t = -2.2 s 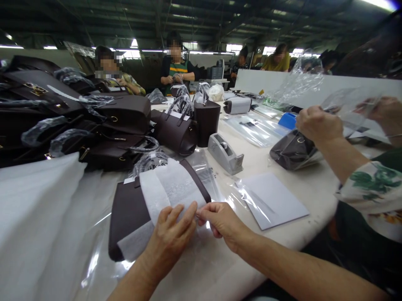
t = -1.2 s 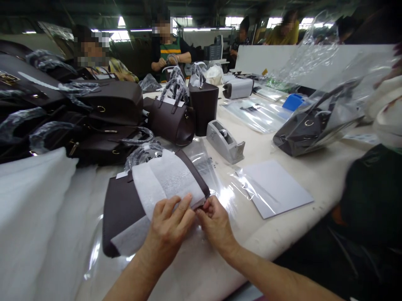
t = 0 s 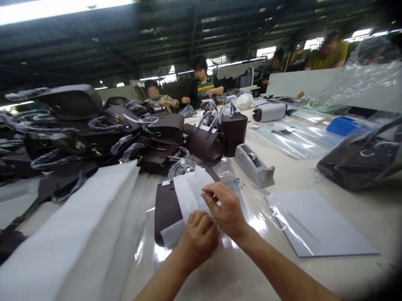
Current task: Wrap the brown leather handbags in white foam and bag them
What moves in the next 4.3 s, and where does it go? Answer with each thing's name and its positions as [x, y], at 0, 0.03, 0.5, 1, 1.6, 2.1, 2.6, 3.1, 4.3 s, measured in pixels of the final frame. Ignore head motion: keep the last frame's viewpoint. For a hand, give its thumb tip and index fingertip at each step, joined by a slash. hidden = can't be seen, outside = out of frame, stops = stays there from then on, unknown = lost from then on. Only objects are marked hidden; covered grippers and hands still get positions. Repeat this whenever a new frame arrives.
brown leather handbag: [185, 205] [185, 205] [189, 208] [190, 199] [192, 198] [195, 195] [193, 201] [194, 202] [188, 204]
white foam sheet: [192, 194] [191, 193] [194, 195] [196, 192] [196, 194] [197, 191] [193, 193] [192, 200] [188, 204]
left hand: [217, 231]/[219, 231] [217, 234]/[219, 234] [183, 177]/[187, 172] [171, 179]/[175, 177] [174, 176]/[175, 177] [171, 177]/[174, 179] [169, 181]/[172, 181] [166, 229]/[172, 209] [161, 232]/[164, 230]
right hand: [206, 196]/[203, 194] [205, 194]/[201, 193] [201, 200]/[199, 205] [205, 208]/[193, 201] [198, 215]/[191, 213] [204, 204]/[197, 207] [196, 206]/[190, 191] [195, 217]/[180, 211] [181, 235]/[166, 236]

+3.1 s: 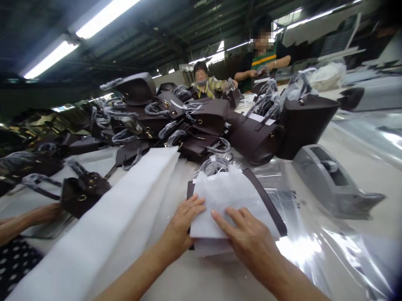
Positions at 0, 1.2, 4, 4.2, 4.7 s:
brown leather handbag: [231, 209] [225, 210] [223, 206] [223, 210] [216, 211]
white foam sheet: [229, 205] [225, 210] [224, 206] [224, 210] [217, 212]
piece of clear tape: hidden hidden [366, 208] [364, 212] [205, 240]
left hand: [197, 226]/[206, 208] [192, 226]/[195, 225] [196, 226]/[193, 207] [197, 233]/[195, 211] [194, 237]/[193, 217]
right hand: [231, 227]/[214, 214] [212, 240]/[197, 234] [371, 208]/[369, 214] [365, 211]/[370, 219] [204, 234]/[212, 244]

